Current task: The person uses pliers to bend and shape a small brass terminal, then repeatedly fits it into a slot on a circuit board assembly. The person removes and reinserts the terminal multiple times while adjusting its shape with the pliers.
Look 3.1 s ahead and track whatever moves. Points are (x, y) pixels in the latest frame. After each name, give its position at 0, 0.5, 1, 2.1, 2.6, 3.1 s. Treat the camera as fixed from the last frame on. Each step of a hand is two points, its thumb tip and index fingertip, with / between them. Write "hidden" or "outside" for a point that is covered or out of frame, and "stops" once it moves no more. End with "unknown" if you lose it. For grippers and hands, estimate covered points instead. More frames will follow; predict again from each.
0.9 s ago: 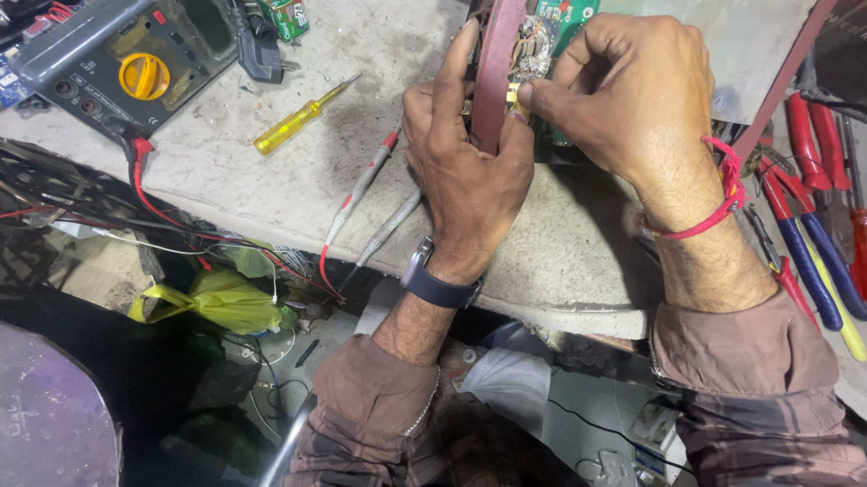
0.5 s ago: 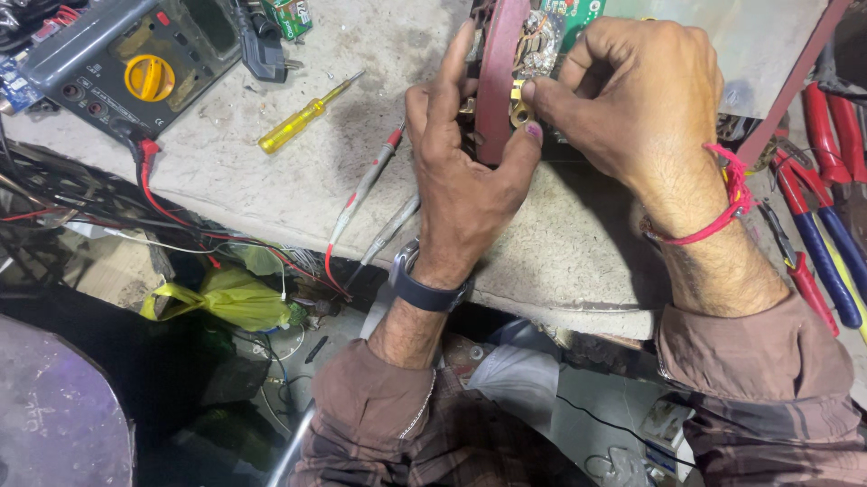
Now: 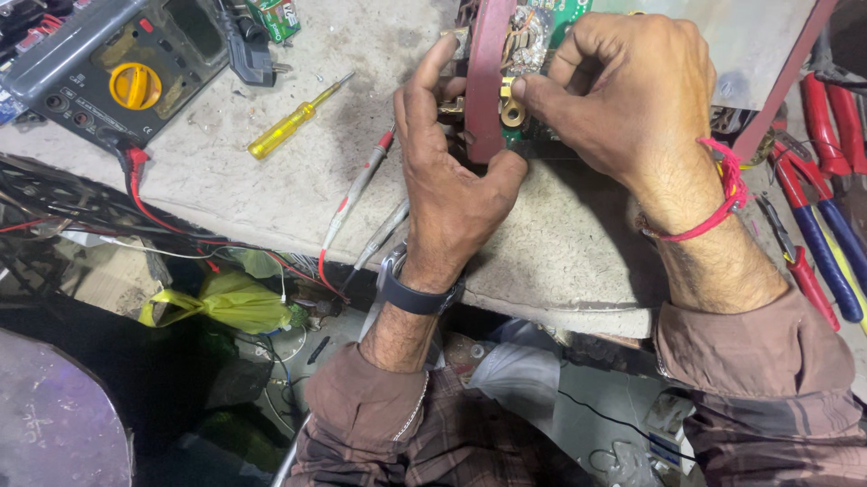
left hand: (503, 147)/(446, 48) (510, 131)/(445, 56) (514, 110)/(457, 83) (510, 142)/(463, 95) (515, 116)/(462, 88) (515, 105)/(458, 89)

